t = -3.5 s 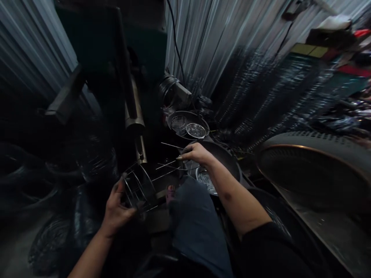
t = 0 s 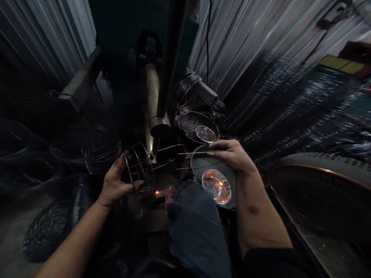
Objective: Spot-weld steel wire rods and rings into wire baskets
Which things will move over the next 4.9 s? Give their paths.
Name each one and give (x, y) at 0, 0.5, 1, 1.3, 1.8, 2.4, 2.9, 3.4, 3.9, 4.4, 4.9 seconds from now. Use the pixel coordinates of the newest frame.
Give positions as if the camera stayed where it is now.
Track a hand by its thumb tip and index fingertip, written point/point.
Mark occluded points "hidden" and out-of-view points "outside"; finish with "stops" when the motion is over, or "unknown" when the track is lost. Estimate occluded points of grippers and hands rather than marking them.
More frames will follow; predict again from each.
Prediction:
left hand: (142, 181)/(127, 152) (142, 176)/(128, 149) (143, 173)/(129, 146) (144, 172)/(131, 145) (146, 171)/(132, 145) (146, 172)/(132, 147) (145, 173)/(132, 147) (145, 173)/(132, 147) (144, 169)/(132, 147) (144, 170)/(133, 147) (146, 173)/(134, 147)
right hand: (205, 153)/(205, 149) (174, 155)/(178, 155) (175, 152)/(178, 152) (175, 150)/(178, 151) (175, 150)/(178, 150) (175, 150)/(178, 151) (173, 151)/(177, 150) (174, 150)/(178, 150) (174, 146)/(177, 145) (175, 147)/(180, 148) (176, 149)/(180, 147)

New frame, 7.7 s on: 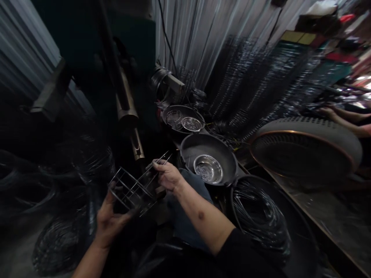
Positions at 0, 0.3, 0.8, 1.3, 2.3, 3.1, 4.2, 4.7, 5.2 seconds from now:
round steel wire basket frame: (136, 189) (139, 175) (137, 167) (136, 163) (137, 163) (132, 162) (133, 157) (134, 157) (130, 171)
steel wire ring: (153, 178) (154, 166) (150, 159) (148, 155) (150, 156) (145, 155) (146, 149) (147, 151) (144, 163)
left hand: (134, 206)/(115, 183) (139, 190)/(122, 169) (139, 182)/(121, 161) (137, 176)/(120, 157) (139, 177)/(120, 156) (137, 175)/(116, 157) unknown
right hand: (151, 163)/(154, 162) (156, 149)/(160, 151) (150, 141)/(155, 146) (148, 136)/(152, 141) (149, 139)/(152, 144) (144, 139)/(149, 142) (143, 133)/(147, 138) (144, 136)/(148, 139) (141, 149)/(146, 149)

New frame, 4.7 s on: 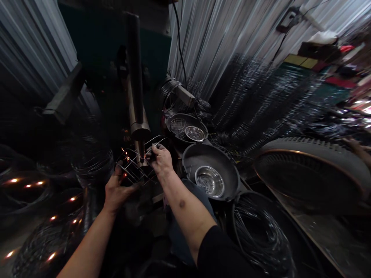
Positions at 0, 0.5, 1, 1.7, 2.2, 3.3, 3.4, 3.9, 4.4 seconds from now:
round steel wire basket frame: (138, 164) (133, 180) (143, 244) (134, 249) (142, 256) (154, 230) (153, 229) (152, 225) (151, 223)
steel wire ring: (152, 160) (148, 172) (141, 241) (133, 248) (141, 253) (152, 208) (151, 208) (149, 201) (148, 200)
right hand: (151, 144)/(154, 147) (147, 158)/(151, 158) (149, 239)/(150, 229) (155, 235)/(147, 225) (161, 204)/(157, 192) (153, 163)/(152, 164) (154, 161)/(152, 163) (155, 159)/(152, 160) (157, 158)/(151, 159)

